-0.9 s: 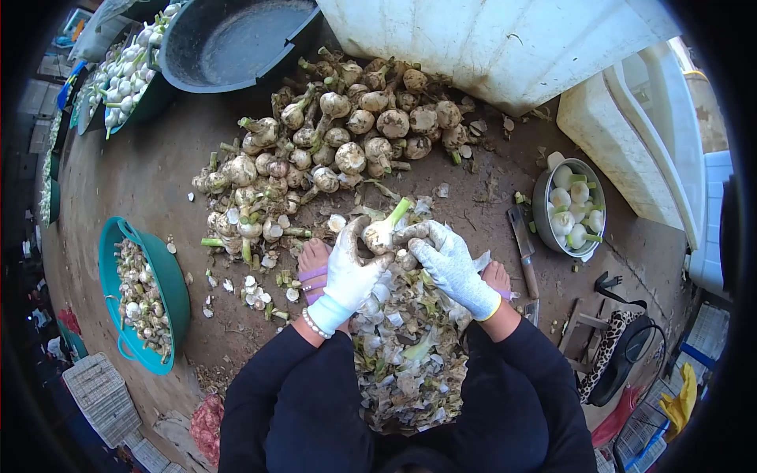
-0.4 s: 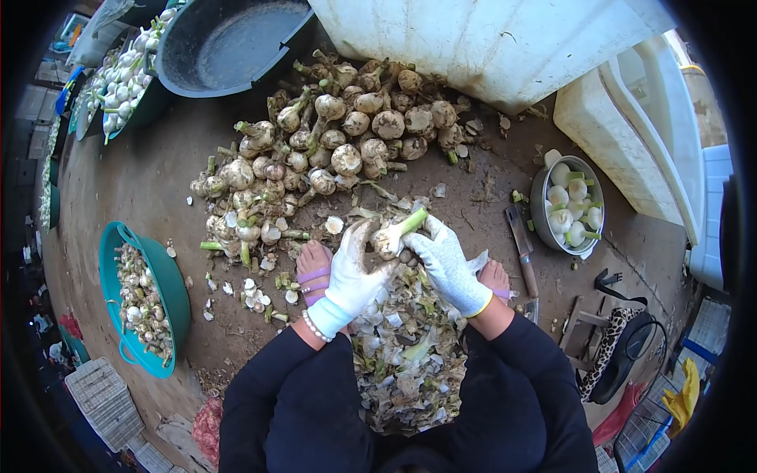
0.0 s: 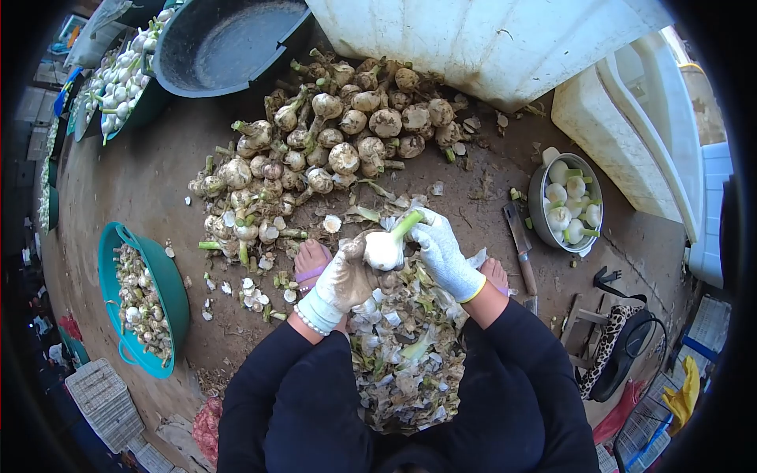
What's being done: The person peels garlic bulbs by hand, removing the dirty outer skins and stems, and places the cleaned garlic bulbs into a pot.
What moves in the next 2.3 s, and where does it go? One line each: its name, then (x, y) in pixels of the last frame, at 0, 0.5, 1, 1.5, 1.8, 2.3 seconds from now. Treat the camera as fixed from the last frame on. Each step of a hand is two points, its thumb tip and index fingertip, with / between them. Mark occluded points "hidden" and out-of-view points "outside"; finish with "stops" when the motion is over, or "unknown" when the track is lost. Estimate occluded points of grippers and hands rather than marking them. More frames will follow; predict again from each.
garlic bulb with green stem: (386, 247) (380, 255) (400, 238) (418, 217) hidden hidden
left hand: (352, 243)/(378, 233) (377, 247)/(367, 214) (376, 264)/(378, 252) (386, 284)/(386, 269) (308, 250)/(299, 232) (274, 238)/(278, 221)
right hand: (406, 228)/(397, 222) (392, 247)/(390, 233) (423, 222)/(416, 218) (451, 201)/(437, 203) unknown

